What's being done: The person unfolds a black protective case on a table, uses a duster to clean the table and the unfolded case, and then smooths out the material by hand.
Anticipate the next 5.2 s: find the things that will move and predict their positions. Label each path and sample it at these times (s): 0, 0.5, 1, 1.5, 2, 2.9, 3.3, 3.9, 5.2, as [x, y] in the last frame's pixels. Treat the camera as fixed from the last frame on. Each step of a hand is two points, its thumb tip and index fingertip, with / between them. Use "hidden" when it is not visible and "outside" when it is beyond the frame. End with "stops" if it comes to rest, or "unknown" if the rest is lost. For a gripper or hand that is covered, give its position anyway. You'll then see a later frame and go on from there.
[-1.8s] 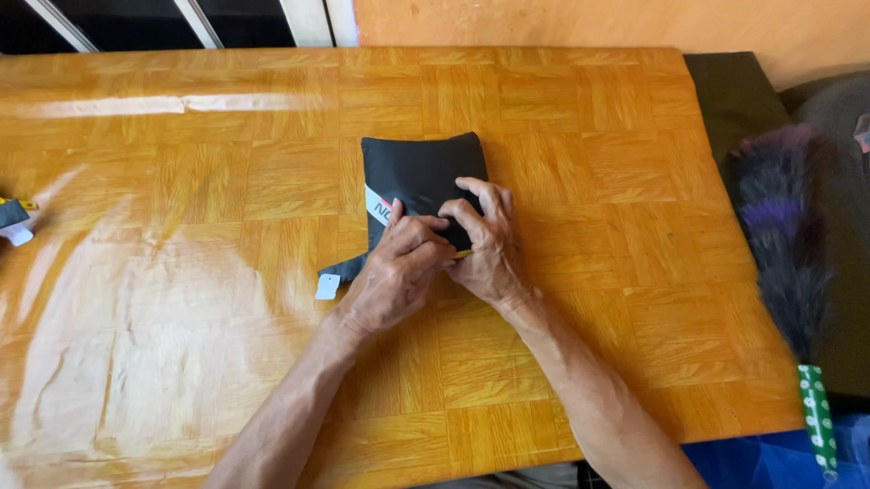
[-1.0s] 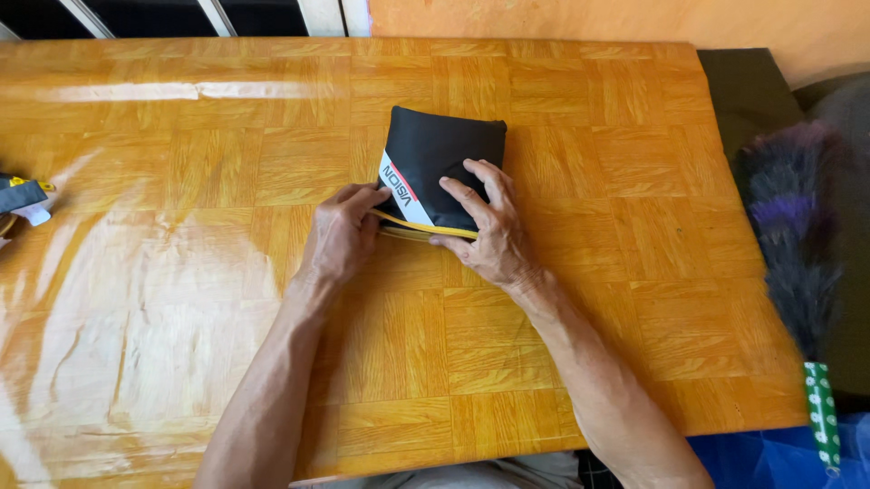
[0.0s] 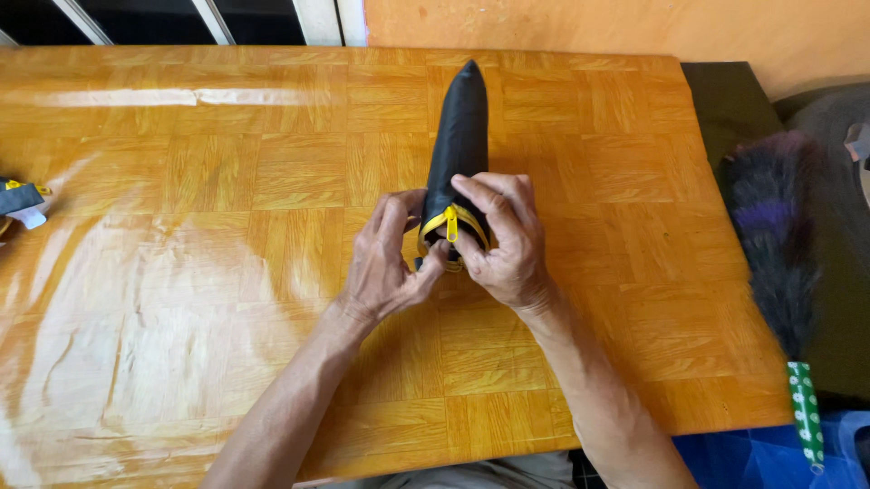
black pouch with yellow zipper: [458, 160] [466, 168] [463, 168] [461, 171] [454, 176] [434, 210] [436, 218] [449, 214] [433, 213]
left hand: [445, 244]/[427, 191] [406, 228]/[415, 205] [416, 232]/[419, 212] [410, 230]/[406, 227] [402, 237]/[396, 219] [412, 200]/[365, 191] [414, 187]/[399, 188] [426, 218]/[362, 163] [444, 249]/[405, 167]
right hand: [447, 219]/[455, 178] [430, 224]/[428, 195] [435, 234]/[429, 196] [423, 211]/[420, 194] [412, 251]/[417, 185] [449, 194]/[484, 152] [476, 173]/[466, 192] [472, 179]/[483, 168] [428, 212]/[463, 156]

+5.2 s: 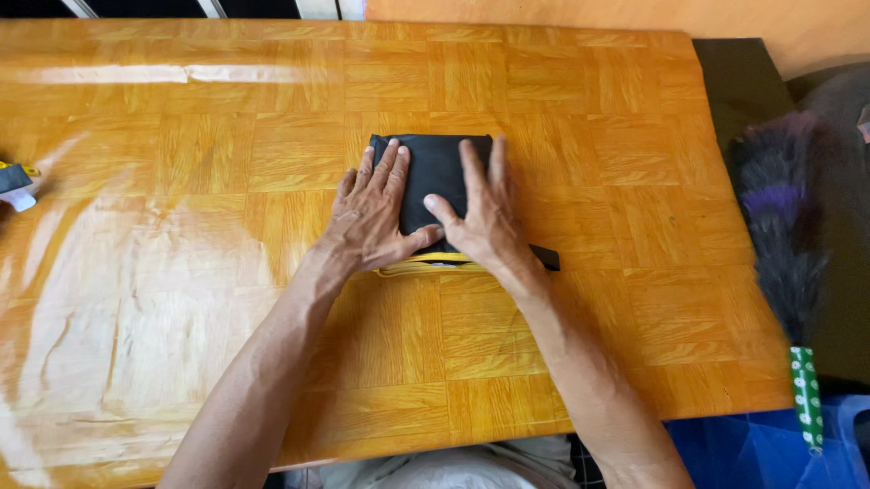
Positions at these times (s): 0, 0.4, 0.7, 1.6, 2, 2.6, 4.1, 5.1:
black pouch with yellow zipper: [432, 200] [446, 209] [440, 227] [433, 223] [433, 220] [436, 203] [461, 184] [433, 202]
left hand: [443, 236]/[403, 152] [419, 190]/[400, 152] [405, 148]/[402, 170] [434, 210]/[423, 163] [436, 198]/[426, 157] [447, 178]/[437, 143] [457, 192]/[459, 140] [454, 223]/[425, 163]
right hand: [427, 199]/[462, 140] [484, 148]/[486, 162] [472, 141]/[473, 164] [415, 206]/[440, 172] [418, 212]/[443, 166] [423, 186]/[456, 147] [524, 132]/[448, 128] [439, 183]/[452, 155]

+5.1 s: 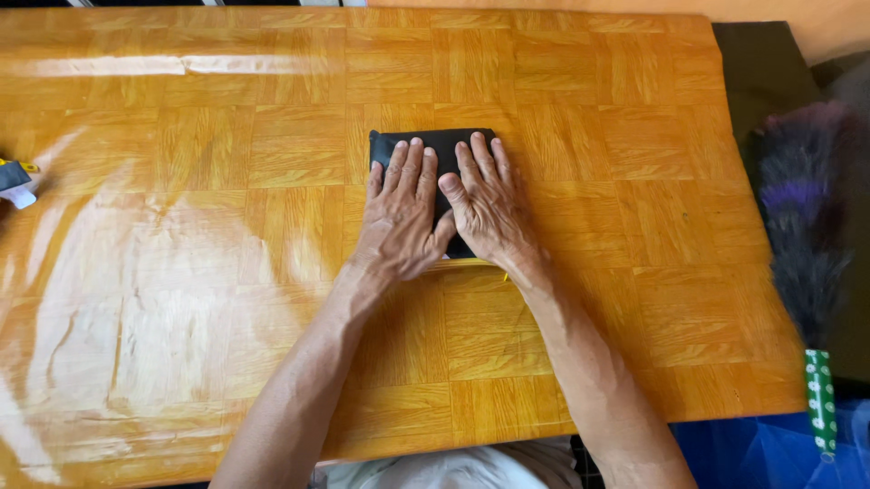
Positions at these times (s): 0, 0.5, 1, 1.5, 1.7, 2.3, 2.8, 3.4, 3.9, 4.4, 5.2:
black pouch with yellow zipper: [438, 197] [436, 198] [442, 191] [499, 161] [489, 158] [476, 155] [479, 153] [479, 153] [467, 159] [430, 145] [432, 146]
left hand: [459, 219]/[430, 156] [436, 197]/[430, 146] [444, 187]/[416, 137] [424, 176]/[447, 192] [449, 193]/[444, 206] [445, 200]/[430, 203] [448, 201]/[431, 205] [451, 216]/[430, 207] [431, 219]/[419, 214] [438, 216]/[405, 200] [428, 219]/[399, 204]
right hand: [443, 177]/[458, 147] [428, 194]/[445, 143] [473, 161]/[495, 134] [461, 178]/[455, 149] [451, 183]/[443, 152] [431, 227]/[455, 240] [452, 237]/[459, 233] [457, 235]/[463, 243] [458, 235]/[463, 245] [453, 231]/[459, 239] [482, 220]/[479, 213]

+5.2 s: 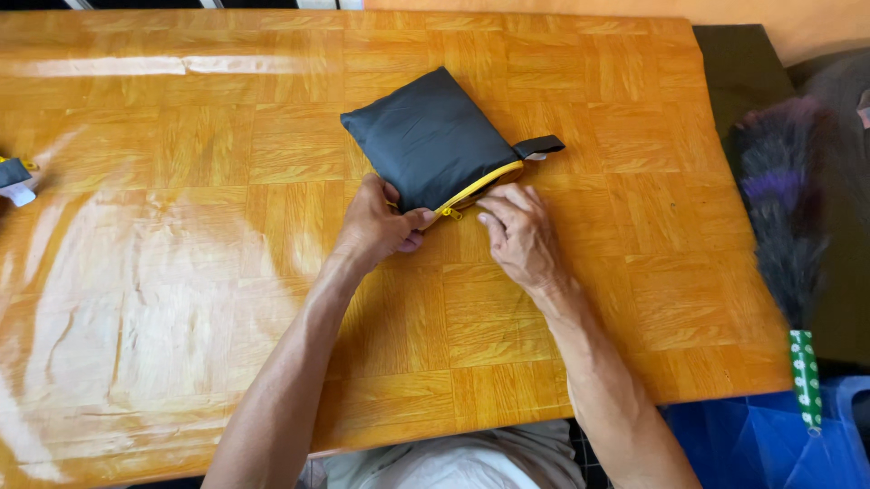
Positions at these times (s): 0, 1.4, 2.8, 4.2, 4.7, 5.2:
black pouch with yellow zipper: [430, 141] [429, 142] [430, 142] [429, 144] [398, 155] [400, 154]
left hand: [427, 213]/[398, 199] [428, 218]/[401, 202] [427, 219]/[399, 204] [426, 220]/[399, 203] [448, 223]/[431, 157] [437, 227]/[432, 159]
right hand: [480, 212]/[476, 206] [472, 218]/[467, 211] [445, 221]/[460, 214] [473, 204]/[476, 213] [451, 218]/[453, 225] [457, 215]/[459, 222]

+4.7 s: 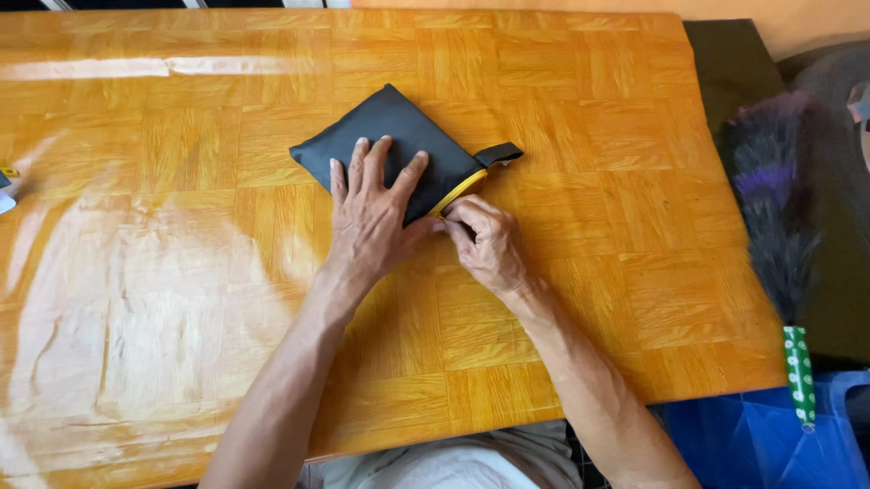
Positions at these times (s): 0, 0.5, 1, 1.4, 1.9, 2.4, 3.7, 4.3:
black pouch with yellow zipper: [389, 156] [391, 155] [390, 157] [386, 157] [387, 154] [386, 156] [462, 227] [456, 245]
left hand: [440, 224]/[422, 158] [430, 228]/[424, 160] [419, 230]/[420, 164] [423, 231]/[414, 172] [428, 224]/[413, 175] [419, 226]/[408, 175] [458, 208]/[396, 145] [444, 179]/[425, 183]
right hand: [444, 219]/[446, 226] [450, 216]/[452, 223] [454, 213]/[456, 221] [461, 210]/[462, 218] [464, 211]/[469, 219] [468, 213]/[473, 218] [501, 167]/[533, 167] [488, 168]/[488, 194]

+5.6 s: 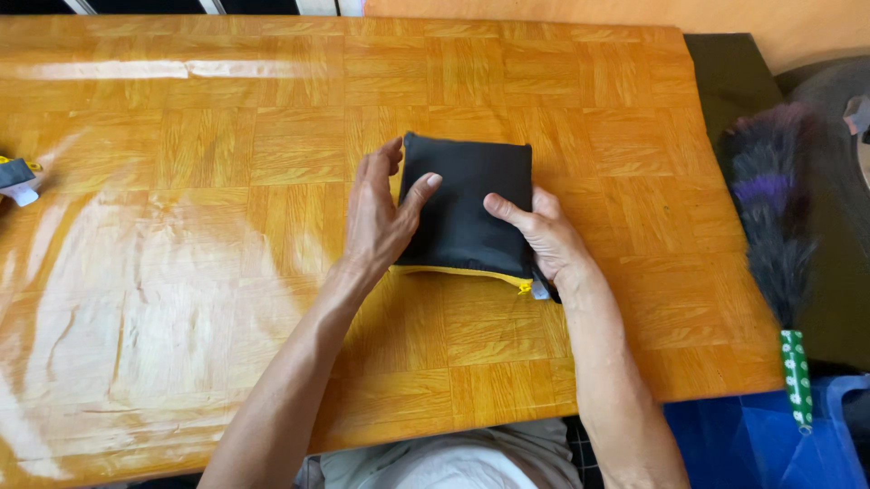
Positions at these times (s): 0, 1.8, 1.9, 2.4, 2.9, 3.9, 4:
black pouch with yellow zipper: [465, 209] [445, 221] [422, 232] [168, 431] outside outside outside
right hand: [475, 196]/[483, 184] [459, 207]/[471, 195] [435, 218]/[448, 205] [223, 443]/[222, 339] outside/[74, 431] outside outside

